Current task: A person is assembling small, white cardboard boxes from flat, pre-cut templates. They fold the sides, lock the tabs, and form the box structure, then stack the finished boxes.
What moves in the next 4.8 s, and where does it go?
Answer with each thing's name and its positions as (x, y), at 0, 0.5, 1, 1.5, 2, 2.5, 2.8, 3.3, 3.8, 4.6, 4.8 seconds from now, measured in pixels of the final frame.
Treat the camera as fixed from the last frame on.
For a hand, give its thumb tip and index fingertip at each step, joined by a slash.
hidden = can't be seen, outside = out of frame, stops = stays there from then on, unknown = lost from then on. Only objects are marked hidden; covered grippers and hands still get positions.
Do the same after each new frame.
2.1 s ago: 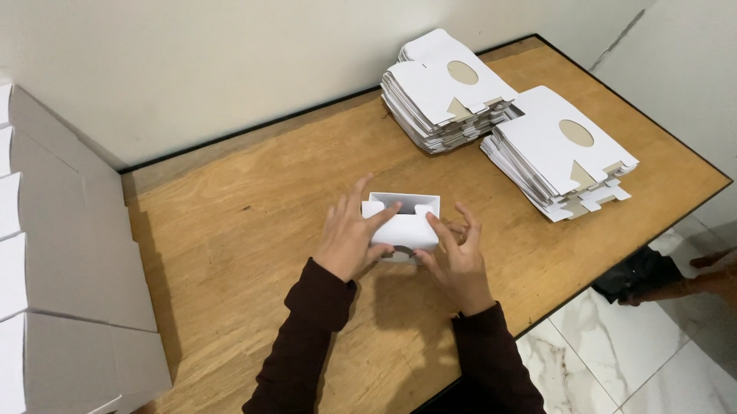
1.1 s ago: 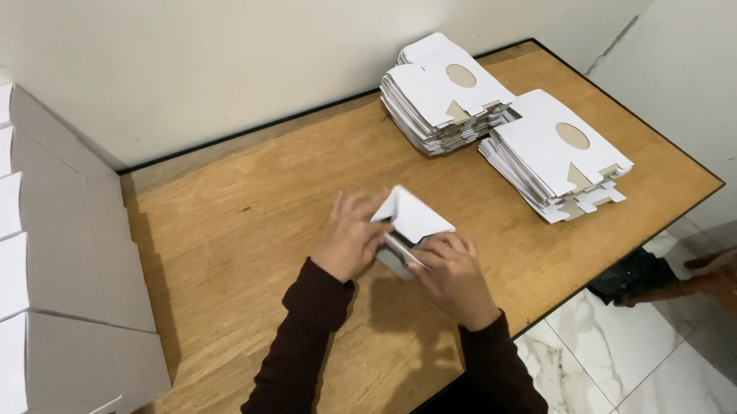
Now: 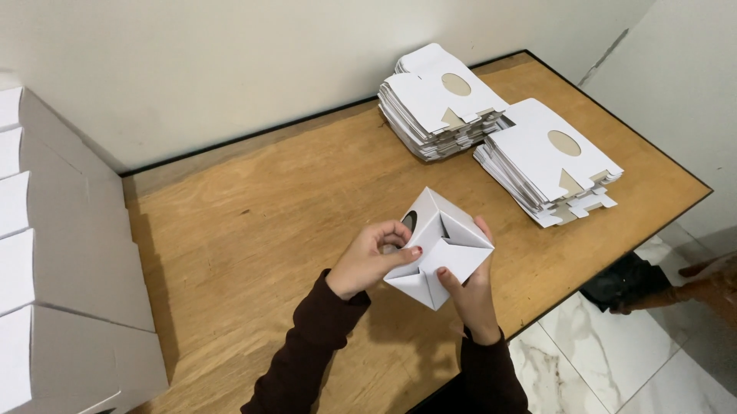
white cardboard box with oval window: (438, 247) (412, 257) (187, 393) (167, 384) (244, 183) (176, 146) (175, 142) (94, 163) stops
white cardboard box with oval window: (55, 356) (55, 356) (55, 356) (79, 371) (175, 159) (100, 125) (91, 122) (8, 121) stops
white cardboard box with oval window: (136, 368) (136, 368) (136, 368) (168, 389) (218, 210) (146, 182) (140, 179) (21, 200) stops
white cardboard box with oval window: (46, 270) (46, 270) (46, 270) (46, 270) (46, 270) (46, 270) (46, 270) (46, 270) (204, 185) (154, 37) (131, 32)
white cardboard box with oval window: (121, 287) (121, 287) (121, 287) (121, 287) (121, 287) (121, 287) (121, 287) (121, 287) (238, 239) (169, 110) (124, 103)
left hand: (421, 254)/(415, 243) (408, 292)/(415, 274) outside outside (153, 214)/(127, 191) (159, 171)/(115, 182) (158, 183)/(114, 190) outside (168, 236)/(148, 223) (188, 143)/(169, 123) (206, 208)/(191, 195)
right hand: (438, 268)/(479, 220) (464, 267)/(453, 221) (252, 402)/(253, 300) (221, 396)/(222, 296) (269, 210)/(274, 145) (209, 171)/(207, 111) (210, 167)/(204, 108) (62, 313)/(105, 244) (202, 229)/(218, 196) (194, 103)/(207, 89) (172, 96)/(184, 44)

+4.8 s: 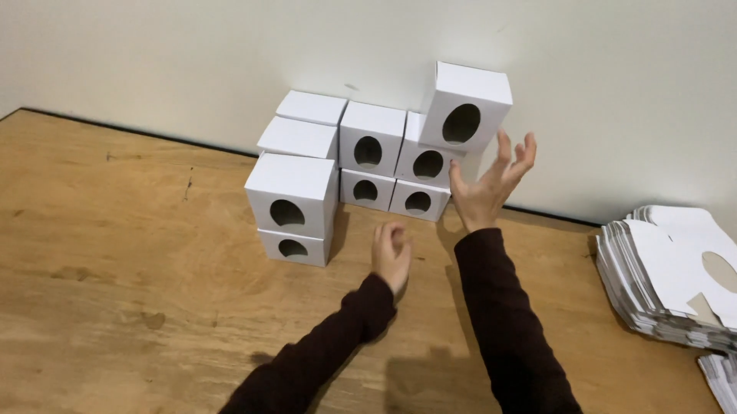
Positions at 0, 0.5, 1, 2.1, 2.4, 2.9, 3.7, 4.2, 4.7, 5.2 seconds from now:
white cardboard box with oval window: (465, 107) (469, 109) (453, 179) (441, 242) (441, 242) (441, 242) (434, 231) (424, 225) stops
white cardboard box with oval window: (291, 195) (290, 199) (345, 199) (392, 198) (380, 188) (375, 169) (364, 170) stops
white cardboard box with oval window: (295, 246) (296, 251) (343, 252) (378, 251) (365, 242) (360, 224) (362, 227) (362, 227) (360, 225) (356, 223)
white cardboard box with oval window: (298, 138) (298, 138) (298, 138) (297, 155) (304, 156) (302, 158) (301, 157) stops
white cardboard box with oval window: hidden hidden (285, 209) (301, 209) (308, 210) (305, 212) (303, 211) (297, 218) (298, 212) (306, 214)
left hand: (408, 246)/(404, 230) (303, 244)/(250, 207) (338, 234)/(305, 212) (276, 192)/(265, 186) (279, 193)/(271, 189) (308, 206)/(279, 195) (334, 218)/(269, 181) (360, 229)/(333, 199) (356, 245)/(352, 209) (346, 226)/(301, 200)
right hand: (454, 158)/(500, 132) (472, 147)/(481, 122) (465, 224)/(473, 205) (391, 261)/(399, 244) (378, 248)/(381, 214) (369, 232)/(373, 197) (439, 252)/(451, 216) (428, 237)/(473, 209) (373, 229)/(389, 201) (449, 255)/(474, 222)

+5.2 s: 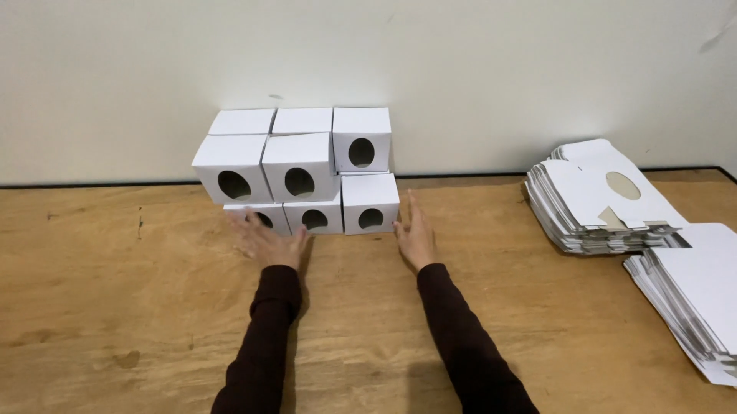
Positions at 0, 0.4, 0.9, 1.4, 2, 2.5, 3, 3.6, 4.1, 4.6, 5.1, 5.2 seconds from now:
white cardboard box template: (708, 276) (708, 276) (708, 276) (708, 276) (708, 276) outside outside (561, 206) (525, 217) (550, 222) (544, 240) (532, 239)
left hand: (297, 222)/(248, 206) (267, 220)/(212, 195) (257, 220)/(223, 179) (259, 219)/(238, 188) (446, 254)/(438, 236) (696, 306)/(662, 299) (654, 320)/(663, 302) (513, 255)/(514, 199) (479, 243)/(484, 223) (515, 300)/(516, 244) (506, 261)/(515, 223) (497, 252)/(510, 215)
right hand: (394, 224)/(409, 190) (377, 219)/(388, 197) (355, 222)/(395, 158) (353, 212)/(386, 159) (576, 225)/(599, 206) (686, 320)/(719, 305) (674, 318)/(719, 304) (488, 262)/(529, 205) (538, 259)/(549, 230) (613, 240)/(579, 228) (535, 259)/(534, 232) (531, 256)/(528, 224)

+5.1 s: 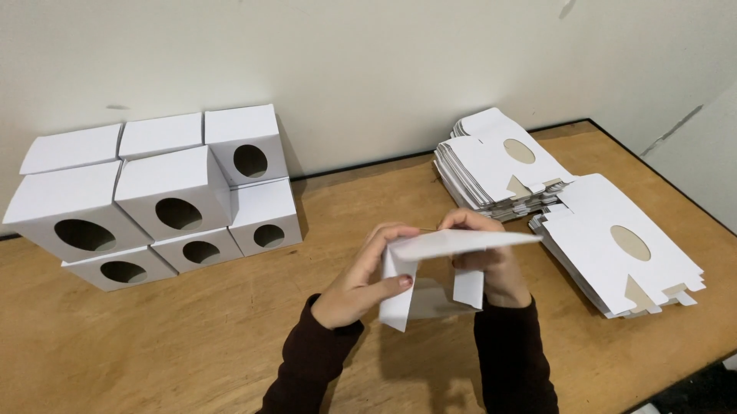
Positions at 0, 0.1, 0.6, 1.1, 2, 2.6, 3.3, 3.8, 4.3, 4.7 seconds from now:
white cardboard box template: (438, 274) (427, 271) (401, 251) (393, 245) (418, 224) (403, 281) (417, 327) (425, 335) (422, 305) (421, 292)
left hand: (413, 283)/(417, 234) (404, 269)/(412, 225) (385, 240)/(351, 210) (354, 227)/(345, 255) (378, 253)/(350, 240) (377, 251)/(390, 252) (406, 305)/(412, 280) (399, 345)/(407, 261) (405, 264)/(411, 255) (384, 270)/(407, 242)
right hand: (444, 269)/(440, 237) (439, 266)/(433, 228) (437, 231)/(444, 247) (425, 251)/(437, 246) (455, 237)/(463, 231) (434, 257)/(455, 215) (434, 312)/(420, 276) (456, 329)/(426, 273) (422, 254)/(411, 256) (424, 233)/(416, 243)

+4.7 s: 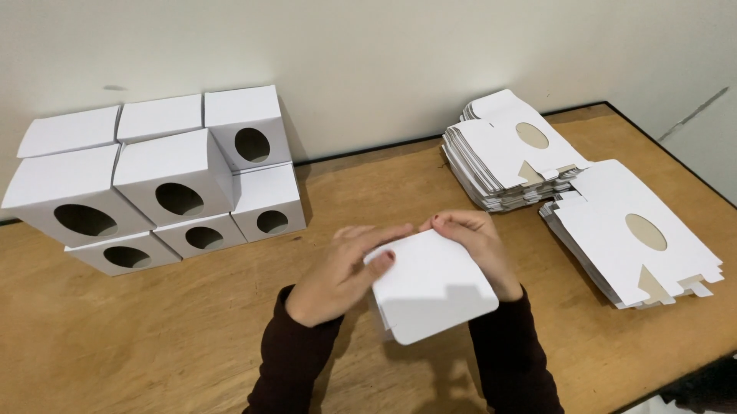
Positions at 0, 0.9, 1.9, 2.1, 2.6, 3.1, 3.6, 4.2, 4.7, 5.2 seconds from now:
white cardboard box template: (428, 285) (412, 301) (443, 254) (434, 232) (418, 237) (411, 244) (405, 241) (418, 244) (400, 232) (402, 285)
left hand: (389, 260)/(414, 231) (365, 226)/(381, 229) (437, 349)/(401, 207) (471, 321)/(405, 206) (453, 308)/(375, 198) (438, 320)/(370, 189) (430, 312)/(370, 189) (443, 320)/(441, 223) (377, 260)/(370, 193) (369, 286)/(372, 260)
right hand: (431, 221)/(423, 231) (435, 264)/(441, 225) (544, 195)/(543, 190) (569, 199)/(565, 191) (473, 300)/(464, 278) (461, 287)/(442, 282) (454, 281)/(426, 268) (433, 254)/(503, 170) (437, 274)/(437, 219) (457, 301)/(436, 284)

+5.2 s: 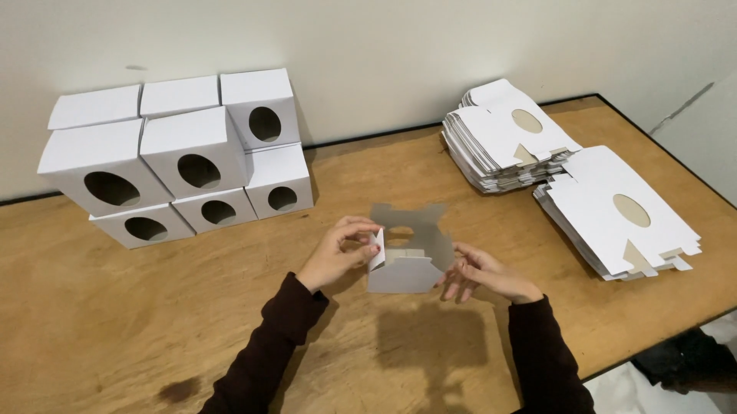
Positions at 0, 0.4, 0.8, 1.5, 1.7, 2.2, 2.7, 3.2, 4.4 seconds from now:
white cardboard box template: (407, 251) (404, 253) (404, 252) (405, 259) (402, 259) (398, 256) (401, 255) (411, 285) (402, 247)
left hand: (376, 251)/(378, 229) (388, 259)/(355, 223) (383, 248)/(376, 248) (377, 252)/(366, 236) (369, 254)/(366, 237) (370, 265)/(353, 285) (399, 282)/(393, 255) (371, 291)/(381, 295) (393, 273)/(389, 269)
right hand: (457, 262)/(437, 252) (432, 244)/(430, 261) (434, 255)/(443, 266) (429, 260)/(448, 279) (431, 254)/(447, 272) (434, 262)/(448, 278) (417, 274)/(415, 259) (443, 289)/(444, 277) (417, 276)/(419, 277)

